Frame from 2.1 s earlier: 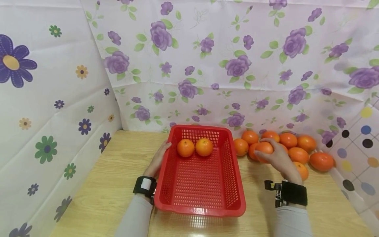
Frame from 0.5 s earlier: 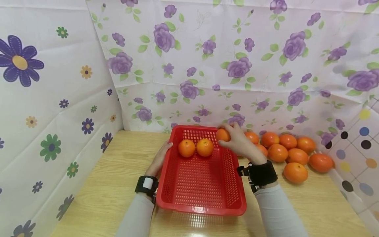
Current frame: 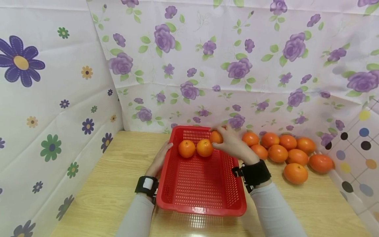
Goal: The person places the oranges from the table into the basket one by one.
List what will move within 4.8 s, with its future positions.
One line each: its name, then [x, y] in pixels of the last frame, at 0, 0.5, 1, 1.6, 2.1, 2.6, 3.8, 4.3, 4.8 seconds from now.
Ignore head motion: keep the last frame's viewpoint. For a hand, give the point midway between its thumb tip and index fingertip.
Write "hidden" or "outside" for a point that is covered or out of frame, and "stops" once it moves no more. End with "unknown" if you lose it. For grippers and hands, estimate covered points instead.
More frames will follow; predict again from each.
orange: [217, 138] [199, 147] [190, 155] [186, 162] stops
right hand: [209, 138] [190, 149] [182, 157] [178, 165] [177, 166] [177, 166] [177, 155] [183, 143] [195, 131]

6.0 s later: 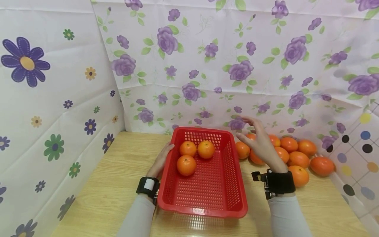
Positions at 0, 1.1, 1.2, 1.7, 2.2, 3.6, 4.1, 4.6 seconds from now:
right hand: [236, 125] [250, 136] [252, 136] [270, 136] [287, 145] [282, 165] unknown

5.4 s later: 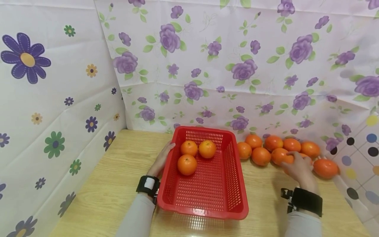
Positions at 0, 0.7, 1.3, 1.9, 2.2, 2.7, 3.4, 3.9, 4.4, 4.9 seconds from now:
orange: [290, 163] [272, 156] [261, 154] [256, 152] [250, 149] [240, 145] [222, 146] [206, 150] [206, 158] [205, 164]
right hand: [280, 157] [261, 152] [251, 149] [246, 147] [241, 145] [231, 143] [212, 146] [200, 150] [199, 157] [196, 161]

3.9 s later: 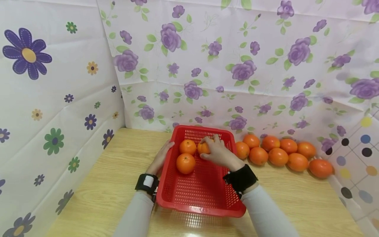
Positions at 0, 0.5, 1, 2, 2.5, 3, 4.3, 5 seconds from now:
orange: [205, 149] [205, 157] [204, 163] stops
right hand: [199, 149] [198, 156] [195, 160] [194, 159] [198, 152] [204, 144] [240, 133] [242, 137]

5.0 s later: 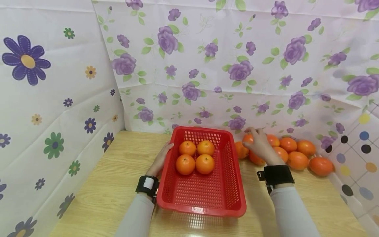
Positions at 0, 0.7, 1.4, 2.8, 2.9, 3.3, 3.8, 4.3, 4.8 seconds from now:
orange: [241, 149] [241, 149] [241, 149] [240, 144] [240, 143] [241, 139] [243, 135] [242, 130] [239, 126]
right hand: [240, 137] [233, 146] [231, 146] [231, 143] [231, 142] [235, 138] [238, 132] [236, 127] [233, 124]

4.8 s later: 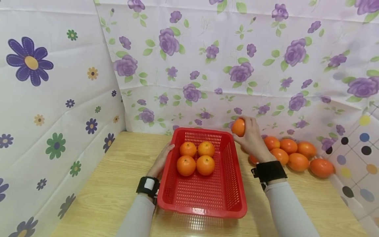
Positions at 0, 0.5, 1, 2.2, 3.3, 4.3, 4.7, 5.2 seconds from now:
orange: [239, 127] [234, 127] [221, 133] [193, 168] [184, 187] [182, 191] stops
right hand: [233, 126] [227, 124] [215, 133] [186, 169] [178, 188] [175, 190] [175, 189] [175, 178]

